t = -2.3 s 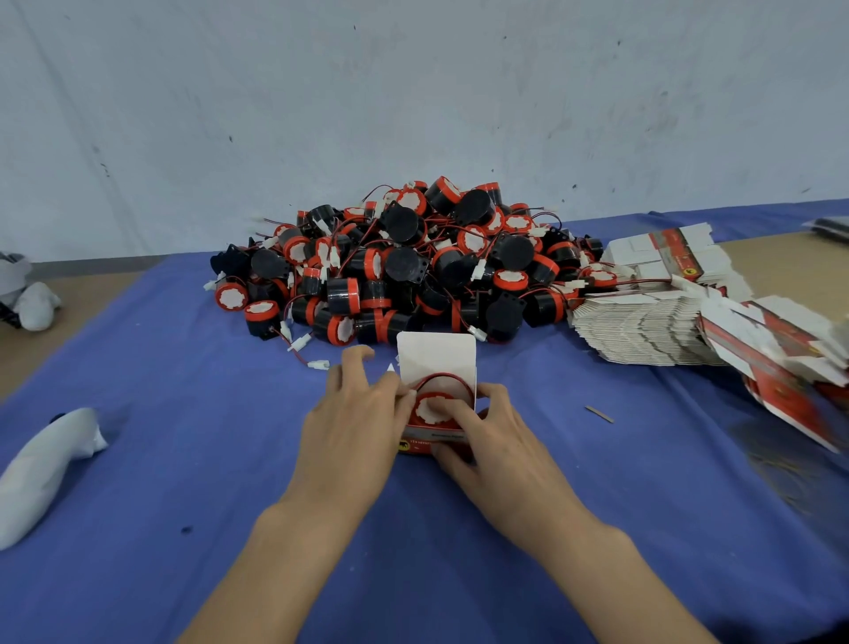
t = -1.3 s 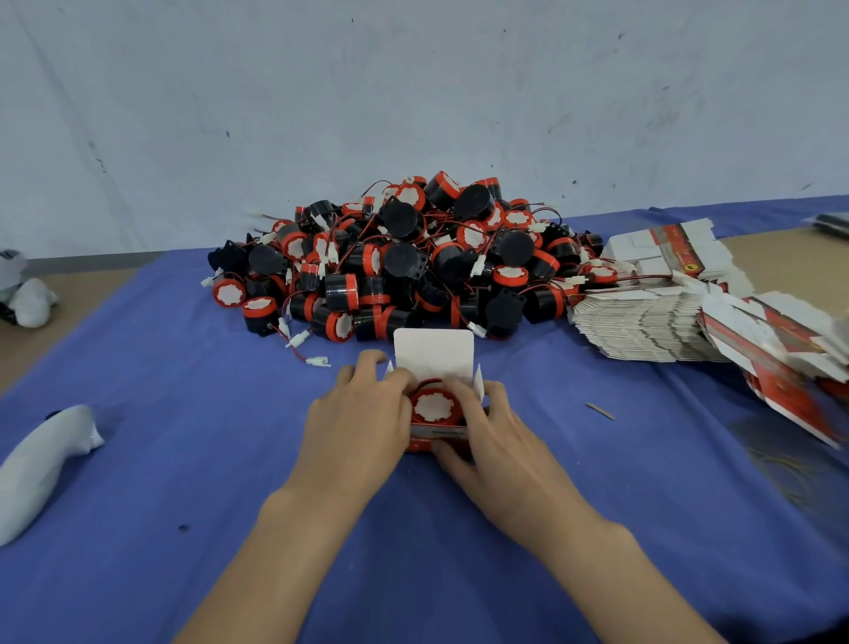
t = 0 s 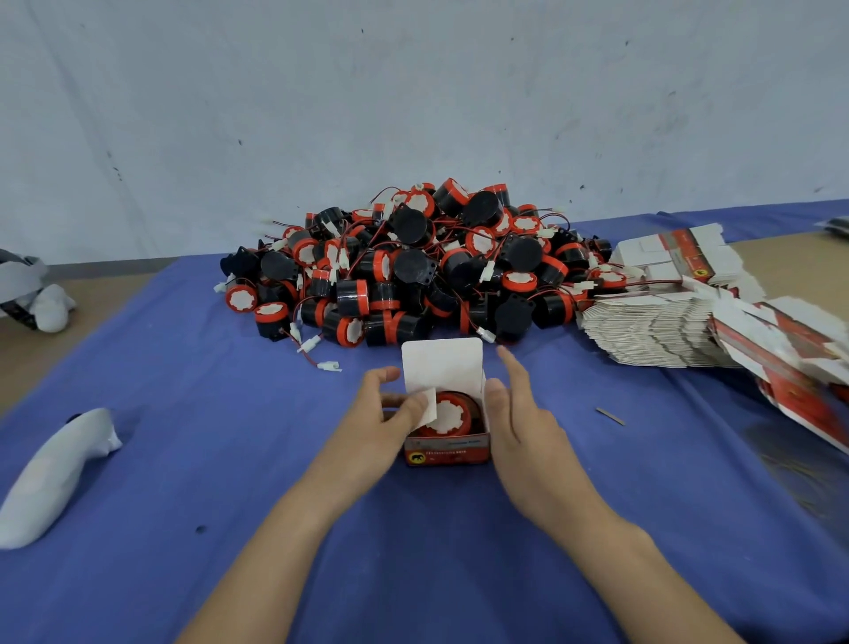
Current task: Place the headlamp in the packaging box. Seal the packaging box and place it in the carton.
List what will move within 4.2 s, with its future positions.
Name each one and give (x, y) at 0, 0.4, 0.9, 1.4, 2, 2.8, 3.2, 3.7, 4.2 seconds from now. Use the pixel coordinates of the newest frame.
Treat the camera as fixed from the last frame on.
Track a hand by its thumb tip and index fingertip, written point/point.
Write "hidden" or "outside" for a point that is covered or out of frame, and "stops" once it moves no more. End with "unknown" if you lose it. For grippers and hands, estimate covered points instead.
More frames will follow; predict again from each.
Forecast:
left hand: (422, 387)/(411, 372) (427, 398)/(433, 383) (408, 413)/(439, 408) (443, 445)/(444, 417) (435, 437)/(446, 412) (430, 436)/(431, 426) (424, 441)/(433, 432) (431, 454)/(423, 452) (439, 454)/(453, 435)
right hand: (485, 387)/(484, 345) (483, 384)/(468, 375) (470, 404)/(457, 399) (460, 438)/(440, 407) (459, 436)/(439, 408) (464, 433)/(451, 424) (466, 437)/(448, 438) (468, 448)/(443, 431) (459, 447)/(449, 437)

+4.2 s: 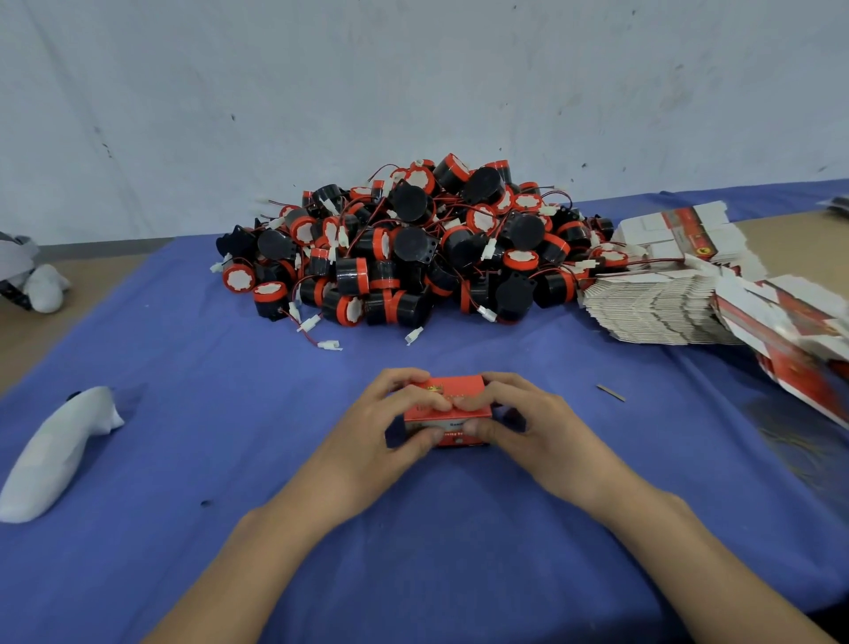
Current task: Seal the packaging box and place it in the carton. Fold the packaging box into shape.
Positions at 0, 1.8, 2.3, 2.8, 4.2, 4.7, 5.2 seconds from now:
red packaging box: (447, 410) (759, 313) hidden hidden hidden hidden hidden
left hand: (442, 430)/(456, 410) outside unknown
right hand: (461, 422)/(452, 413) outside unknown

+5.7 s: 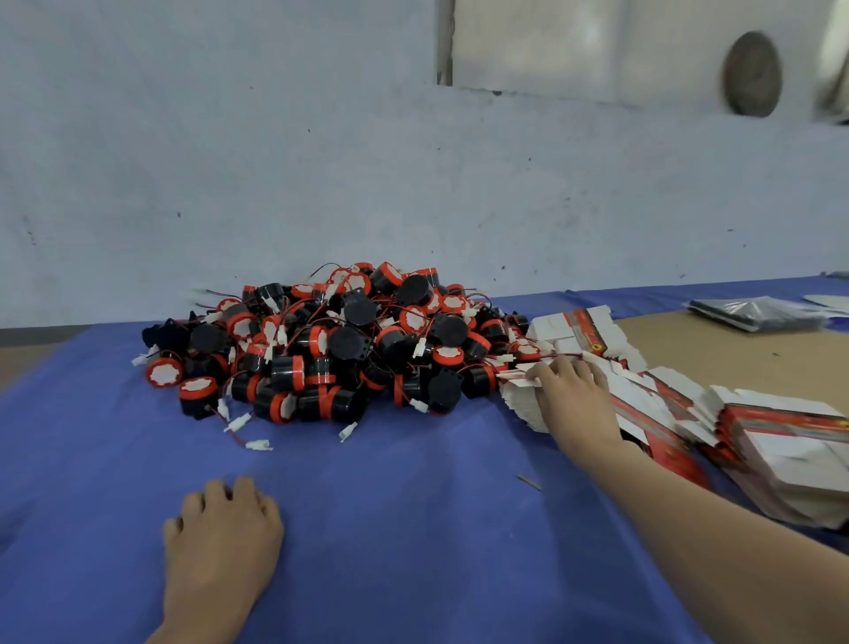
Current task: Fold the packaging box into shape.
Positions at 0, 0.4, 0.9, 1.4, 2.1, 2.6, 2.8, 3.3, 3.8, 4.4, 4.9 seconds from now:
red packaging box: (564, 372) (468, 337) (341, 440) (348, 454) (363, 451) (368, 456) (375, 457) (353, 447) (373, 434) (364, 423) (360, 431)
left hand: (238, 527)/(232, 539) (263, 499)/(264, 514) (311, 456)/(325, 444) (297, 460)/(287, 435) (315, 474)/(317, 452) (317, 474)/(324, 450) (333, 468)/(335, 449) (324, 448)/(316, 413) (331, 473)/(339, 427) (348, 501)/(342, 418) (379, 491)/(319, 418)
right hand: (548, 390)/(536, 369) (514, 342)/(511, 340) (419, 441)/(461, 407) (379, 478)/(386, 431) (388, 465)/(407, 419) (393, 468)/(400, 421) (397, 465)/(413, 417) (373, 487)/(383, 428) (408, 462)/(382, 480) (389, 479)/(369, 491) (387, 481)/(388, 524)

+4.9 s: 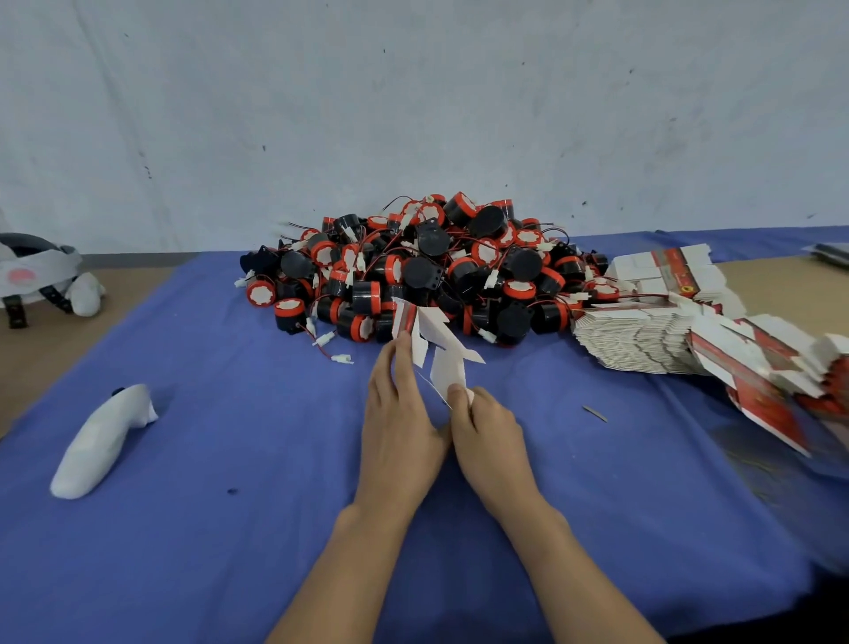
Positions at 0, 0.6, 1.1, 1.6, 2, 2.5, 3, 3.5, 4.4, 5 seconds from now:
red packaging box: (435, 348) (466, 355) (473, 380) (463, 384) (463, 386) (465, 391) (465, 376) (445, 391) (458, 393) (457, 391)
left hand: (450, 402)/(398, 333) (487, 418)/(430, 331) (498, 422)/(441, 338) (496, 420)/(421, 334) (502, 425)/(430, 331) (504, 424)/(437, 333) (467, 391)/(436, 337) (434, 385)/(447, 354) (447, 379)/(453, 357) (449, 385)/(448, 349)
right hand: (457, 395)/(458, 429) (514, 356)/(471, 348) (507, 355)/(453, 362) (485, 356)/(444, 355) (473, 362)/(462, 339) (464, 385)/(465, 341) (476, 372)/(487, 344) (480, 367)/(463, 352) (467, 379)/(471, 358) (466, 374)/(467, 347)

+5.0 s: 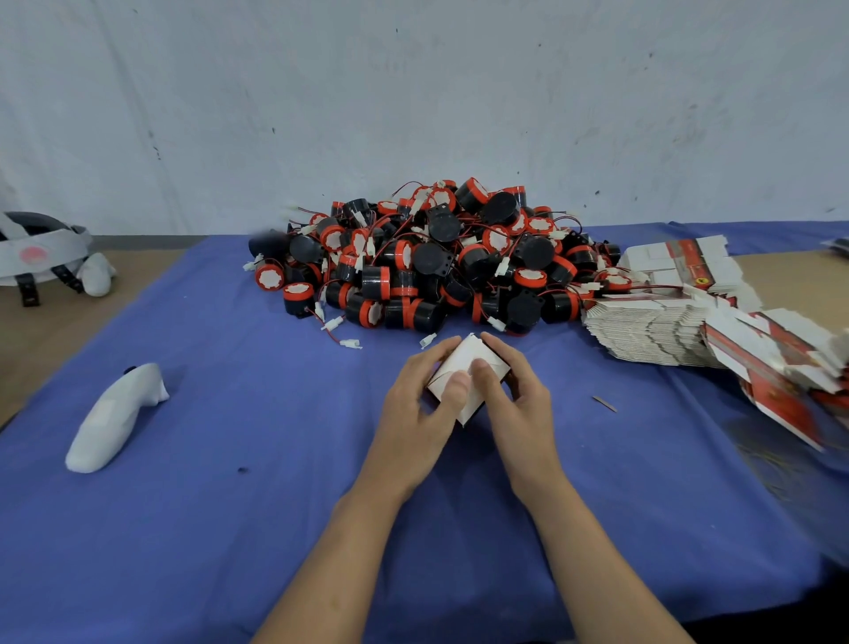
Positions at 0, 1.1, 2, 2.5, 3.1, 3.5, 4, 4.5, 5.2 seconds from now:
red packaging box: (468, 377) (460, 370) (455, 368) (443, 370) (437, 372) (433, 371) (462, 370) (442, 363) (448, 360)
left hand: (461, 371)/(460, 335) (445, 356)/(450, 336) (450, 367)/(446, 337) (439, 359)/(434, 340) (434, 361)/(430, 344) (433, 359)/(423, 341) (421, 357)/(431, 341) (467, 378)/(470, 365) (467, 408)/(479, 378)
right hand: (477, 361)/(479, 333) (447, 370)/(456, 339) (443, 384)/(468, 334) (430, 392)/(480, 318) (436, 393)/(463, 324) (438, 397)/(457, 325) (481, 382)/(495, 324) (473, 400)/(473, 338) (460, 365)/(479, 336)

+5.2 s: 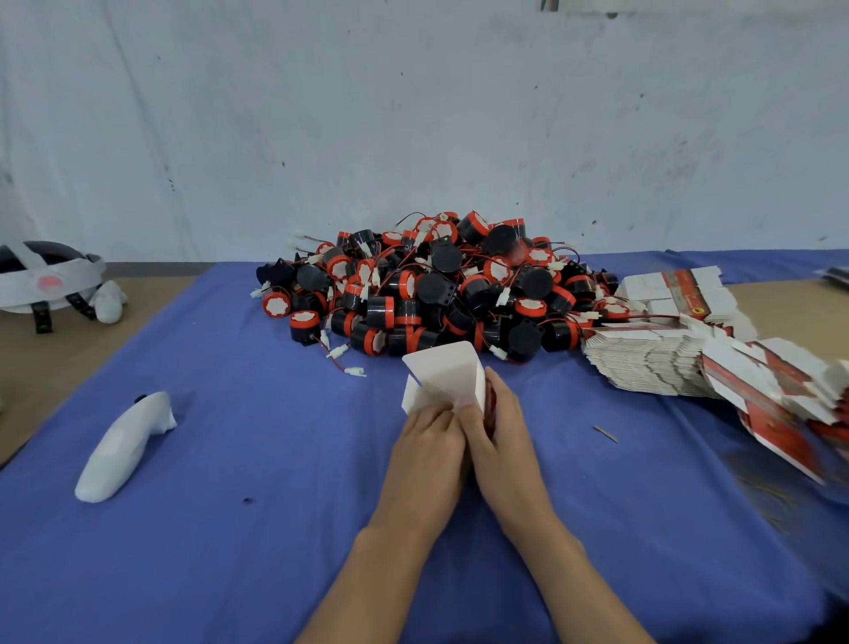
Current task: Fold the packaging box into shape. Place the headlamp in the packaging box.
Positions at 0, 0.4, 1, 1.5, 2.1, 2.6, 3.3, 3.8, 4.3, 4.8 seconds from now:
red packaging box: (451, 392) (473, 393) (480, 409) (482, 407) (463, 421) (436, 400) (444, 392) stops
black and red headlamp: hidden hidden (412, 337) (407, 324) (324, 392) (361, 399) (398, 419) (404, 427) (391, 431) (421, 412)
left hand: (470, 438)/(481, 408) (467, 433)/(487, 424) (436, 342)/(414, 329) (425, 322)/(402, 315) (354, 394)/(309, 371) (384, 417)/(348, 367) (428, 461)/(401, 390) (419, 440)/(413, 403) (356, 414)/(363, 387) (406, 432)/(407, 399)
right hand: (463, 396)/(481, 367) (490, 410)/(501, 378) (495, 413)/(514, 359) (493, 410)/(513, 360) (470, 416)/(470, 376) (417, 423)/(416, 378) (389, 436)/(403, 376) (395, 458)/(385, 398) (367, 443)/(373, 402) (417, 406)/(428, 385)

